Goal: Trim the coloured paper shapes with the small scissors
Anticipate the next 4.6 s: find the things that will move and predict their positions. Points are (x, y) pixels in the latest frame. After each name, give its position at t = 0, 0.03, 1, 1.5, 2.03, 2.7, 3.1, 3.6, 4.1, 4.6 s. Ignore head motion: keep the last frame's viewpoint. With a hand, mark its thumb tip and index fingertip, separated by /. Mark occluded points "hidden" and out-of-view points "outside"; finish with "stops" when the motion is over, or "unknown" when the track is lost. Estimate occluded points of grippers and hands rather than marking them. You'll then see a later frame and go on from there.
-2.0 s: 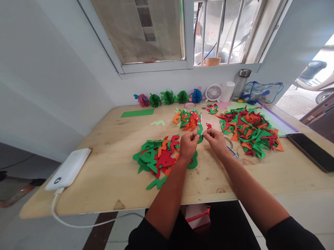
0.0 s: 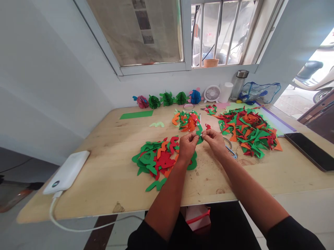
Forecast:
green wavy paper cutout: (200, 133) (200, 133) (200, 134) (199, 133) (198, 133) (200, 132) (206, 129) (204, 129) (203, 130) (198, 130)
left hand: (200, 136)/(200, 139) (200, 136)/(200, 139) (201, 135)/(200, 139) (201, 136)/(200, 139) (198, 136)/(199, 138) (201, 135)/(202, 138) (191, 133)/(191, 131) (185, 130)/(184, 141) (186, 127)/(184, 142) (198, 133)/(196, 129)
right hand: (201, 135)/(203, 137) (201, 135)/(203, 137) (201, 134)/(202, 136) (201, 134)/(202, 137) (203, 134)/(200, 137) (202, 134)/(202, 136) (207, 130)/(208, 133) (205, 131)/(206, 135) (204, 131)/(205, 135) (204, 134)/(203, 137)

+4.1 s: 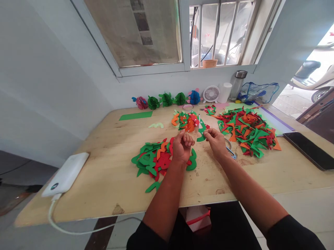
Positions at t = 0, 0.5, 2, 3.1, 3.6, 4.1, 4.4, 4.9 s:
green wavy paper cutout: (202, 131) (198, 131) (198, 131) (199, 130) (209, 134) (215, 138) (217, 139) (218, 139)
left hand: (185, 128)/(184, 143) (197, 134)/(195, 130) (196, 132)/(196, 135) (200, 135)/(197, 139) (212, 143)/(208, 144) (215, 148)/(214, 150) stops
right hand: (203, 132)/(204, 135) (203, 135)/(202, 137) (199, 135)/(199, 140) (207, 130)/(206, 134) (222, 135)/(219, 135) (220, 137)/(218, 137) stops

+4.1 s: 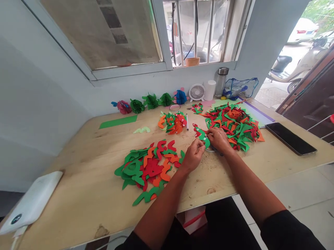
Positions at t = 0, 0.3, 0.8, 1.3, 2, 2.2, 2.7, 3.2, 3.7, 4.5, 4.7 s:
green wavy paper cutout: (203, 137) (205, 138) (205, 138) (204, 137) (190, 127) (187, 129) stops
left hand: (204, 147)/(202, 150) (206, 149)/(204, 151) (205, 148)/(204, 151) (205, 147)/(204, 149) (192, 137)/(192, 136) (191, 138)/(191, 135) (192, 137)/(193, 136) (193, 138)/(193, 137) stops
right hand: (209, 135)/(206, 135) (208, 136)/(207, 136) (209, 135)/(208, 136) (210, 130)/(210, 132) (201, 131)/(202, 133) (194, 133)/(196, 136) (191, 136)/(193, 138) stops

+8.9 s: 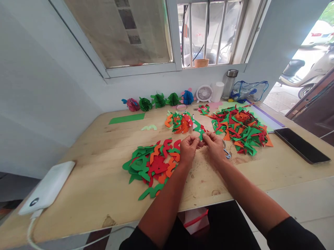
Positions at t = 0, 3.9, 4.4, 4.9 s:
green wavy paper cutout: (199, 128) (204, 128) (203, 131) (201, 122)

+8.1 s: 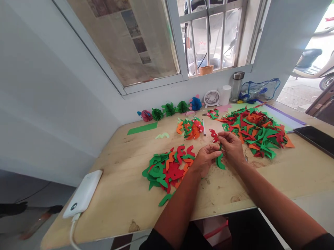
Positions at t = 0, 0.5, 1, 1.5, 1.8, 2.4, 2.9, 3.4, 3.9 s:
green wavy paper cutout: (220, 158) (213, 148) (212, 147) (213, 145) (211, 148) (208, 152) stops
left hand: (222, 154)/(218, 150) (217, 147)/(211, 146) (216, 147)/(211, 147) (212, 146)/(210, 143) (212, 147)/(210, 141) (211, 145)/(210, 147) stops
right hand: (218, 136)/(219, 135) (215, 139)/(214, 139) (213, 142)/(213, 140) (213, 142)/(213, 139) (213, 143)/(212, 139) (212, 147)/(210, 139) (213, 145)/(211, 137) (227, 135)/(226, 134) (229, 142)/(227, 143)

